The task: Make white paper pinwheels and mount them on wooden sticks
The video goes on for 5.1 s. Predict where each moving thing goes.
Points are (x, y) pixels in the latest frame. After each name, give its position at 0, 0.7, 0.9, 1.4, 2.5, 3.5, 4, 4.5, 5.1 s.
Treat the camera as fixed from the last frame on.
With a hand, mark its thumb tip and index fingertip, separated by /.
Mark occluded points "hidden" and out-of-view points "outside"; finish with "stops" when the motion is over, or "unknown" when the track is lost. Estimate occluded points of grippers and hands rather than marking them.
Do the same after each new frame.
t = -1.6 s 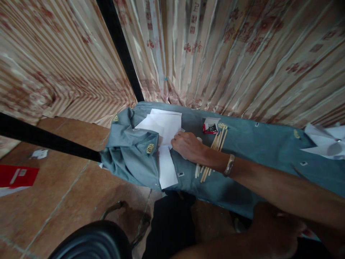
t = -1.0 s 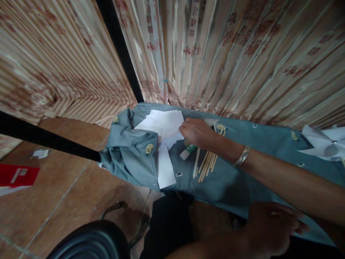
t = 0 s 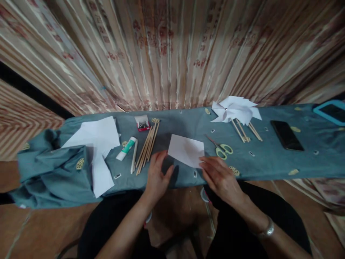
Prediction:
square white paper sheet: (186, 151) (189, 157) (188, 158) (186, 152) (182, 151) (185, 152) (185, 151) (200, 138) (197, 153)
left hand: (172, 165)/(171, 153) (184, 176)/(189, 174) (192, 180)/(195, 176) (176, 164)/(176, 150) (193, 181)/(187, 160) (175, 190)/(174, 170) (170, 185)/(169, 166) (182, 180)/(191, 165) (183, 165)/(189, 162)
right hand: (202, 169)/(196, 166) (208, 167)/(202, 162) (204, 174)/(196, 172) (196, 152)/(194, 149) (192, 146)/(191, 147) (210, 152)/(214, 139) (206, 153)/(205, 148) (217, 154)/(217, 156) (200, 178)/(197, 166)

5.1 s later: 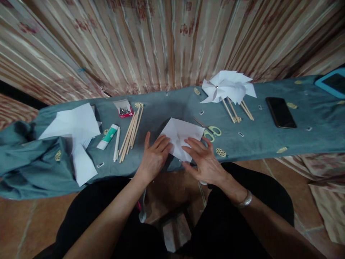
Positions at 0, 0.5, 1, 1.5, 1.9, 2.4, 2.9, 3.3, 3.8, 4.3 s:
square white paper sheet: (182, 138) (182, 146) (175, 149) (173, 149) (170, 148) (170, 147) (170, 146) (170, 146) (171, 146) (174, 147)
left hand: (167, 151)/(173, 147) (168, 156)/(175, 153) (165, 160)/(166, 157) (162, 157)/(162, 144) (181, 173)/(184, 155) (183, 176)/(181, 153) (181, 176)/(180, 153) stops
right hand: (184, 162)/(181, 151) (199, 156)/(187, 146) (190, 153)/(189, 155) (187, 146)/(190, 150) (184, 145)/(187, 148) (184, 143)/(187, 147) (183, 143)/(187, 147) (184, 143)/(187, 147) (182, 145)/(186, 146) (180, 155)/(185, 141)

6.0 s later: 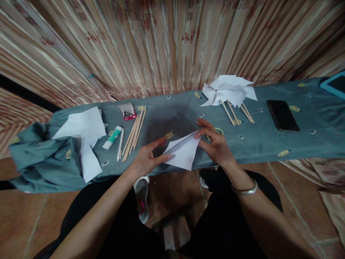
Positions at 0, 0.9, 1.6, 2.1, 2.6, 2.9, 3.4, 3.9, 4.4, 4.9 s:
square white paper sheet: (183, 150) (187, 133) (168, 118) (149, 103) (160, 107) (162, 109) (163, 110) (163, 111) (163, 111) (168, 115)
green-handled scissors: (212, 130) (212, 130) (209, 135) (196, 142) (189, 148) stops
left hand: (172, 155)/(168, 140) (176, 135)/(172, 138) (155, 120)/(153, 120) (141, 113)/(139, 112) (150, 118)/(148, 117) (153, 118)/(151, 119) (154, 120)/(151, 119) (153, 120)/(151, 120) (153, 120)/(151, 120) (157, 122)/(155, 121)
right hand: (197, 141)/(195, 139) (188, 132)/(190, 127) (212, 138)/(210, 130) (193, 148)/(185, 141) (183, 158)/(177, 149) (183, 158)/(177, 149) stops

